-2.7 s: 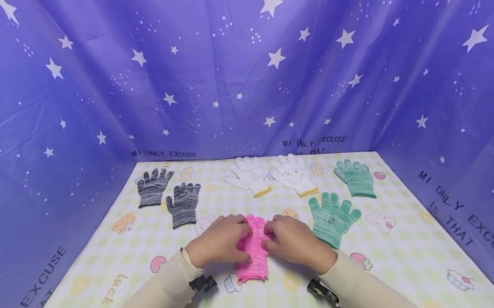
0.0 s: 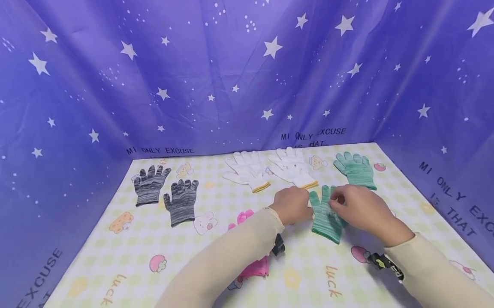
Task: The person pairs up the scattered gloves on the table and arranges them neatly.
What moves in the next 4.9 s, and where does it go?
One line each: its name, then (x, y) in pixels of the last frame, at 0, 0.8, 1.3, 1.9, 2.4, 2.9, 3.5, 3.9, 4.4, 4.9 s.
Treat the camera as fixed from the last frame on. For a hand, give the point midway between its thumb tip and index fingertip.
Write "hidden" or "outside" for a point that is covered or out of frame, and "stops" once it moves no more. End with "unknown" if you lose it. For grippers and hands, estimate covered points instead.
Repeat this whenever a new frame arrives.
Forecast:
green knit glove with a dark smudge: (328, 216) (332, 215) (329, 213) (326, 217) (321, 225) (316, 236) (306, 245) (304, 245) stops
left hand: (314, 212) (322, 210) (322, 209) (315, 210) (308, 217) (303, 229) (293, 240) (289, 242) (287, 245) (292, 247)
right hand: (338, 204) (346, 201) (348, 201) (349, 202) (347, 203) (348, 204) (345, 207) stops

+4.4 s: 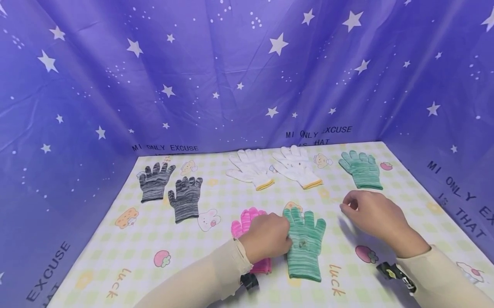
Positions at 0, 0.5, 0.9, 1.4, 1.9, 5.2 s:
left hand: (291, 243) (296, 245) (294, 242) (293, 243) (294, 242) (306, 212)
right hand: (350, 208) (349, 207) (352, 194) (373, 171) (383, 172) unknown

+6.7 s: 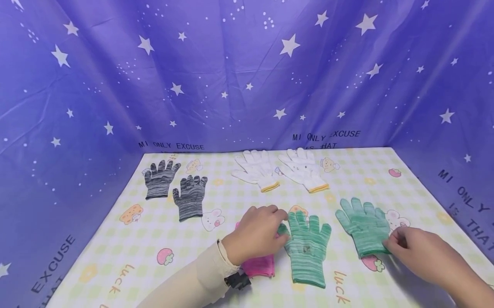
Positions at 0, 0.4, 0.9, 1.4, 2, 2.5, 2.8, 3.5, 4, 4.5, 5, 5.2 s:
green knit glove: (365, 227) (367, 234) (368, 239) (367, 239) (363, 233) (361, 231) (360, 230) (352, 232) (335, 232) (327, 231) (321, 232) (317, 232)
left hand: (293, 229) (296, 237) (290, 234) (289, 233) (286, 230) (287, 232) (288, 235) (291, 229) (299, 232) (308, 228) (300, 223) (293, 222)
right hand: (397, 245) (399, 257) (399, 271) (398, 274) (374, 256) (368, 252) (369, 253) (366, 248) (352, 242) (347, 239) (337, 241) (332, 242)

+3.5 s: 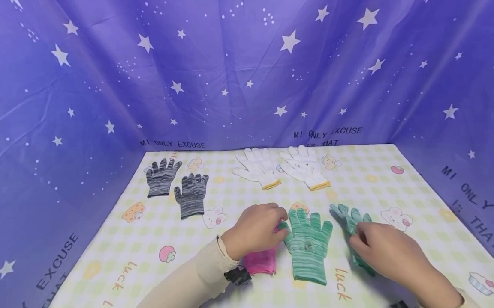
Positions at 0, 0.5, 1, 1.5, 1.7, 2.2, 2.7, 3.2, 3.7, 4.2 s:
green knit glove: (354, 229) (336, 229) (328, 229) (322, 229) (318, 230) (308, 233) stops
left hand: (292, 227) (300, 229) (309, 226) (301, 221) (294, 219) (291, 223) (286, 222) (286, 226) (287, 230) (285, 231)
right hand: (367, 245) (354, 239) (348, 237) (338, 238) (333, 239) (319, 249) (313, 252) (309, 254) (306, 256) (305, 259)

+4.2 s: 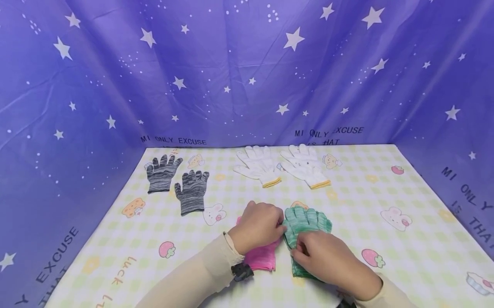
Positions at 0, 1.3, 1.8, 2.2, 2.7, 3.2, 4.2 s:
green knit glove: (306, 231) (307, 241) (308, 242) (308, 243) (307, 229) stops
left hand: (285, 229) (295, 212) (299, 210) (305, 217) (326, 278) (329, 275) (331, 277)
right hand: (305, 256) (330, 220) (337, 226) stops

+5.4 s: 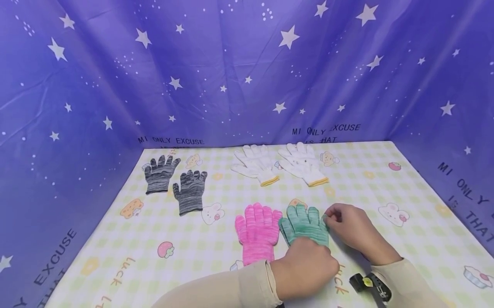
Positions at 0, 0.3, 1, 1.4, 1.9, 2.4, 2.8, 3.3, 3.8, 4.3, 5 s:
green knit glove: (306, 228) (305, 229) (308, 240) stops
white glove with yellow cuff: (303, 164) (303, 164) (303, 164) (303, 164) (303, 164) (302, 163) (301, 163) (300, 163) (301, 163) (301, 167) (313, 174)
left hand: (330, 275) (329, 273) (305, 222) (293, 199) (283, 181) (271, 171) (268, 169) (267, 169) (267, 168) (268, 168) (274, 174)
right hand: (332, 220) (332, 219) (332, 192) (325, 182) (322, 175) (323, 172) (323, 174) (321, 173) (323, 172) (326, 170) (340, 176)

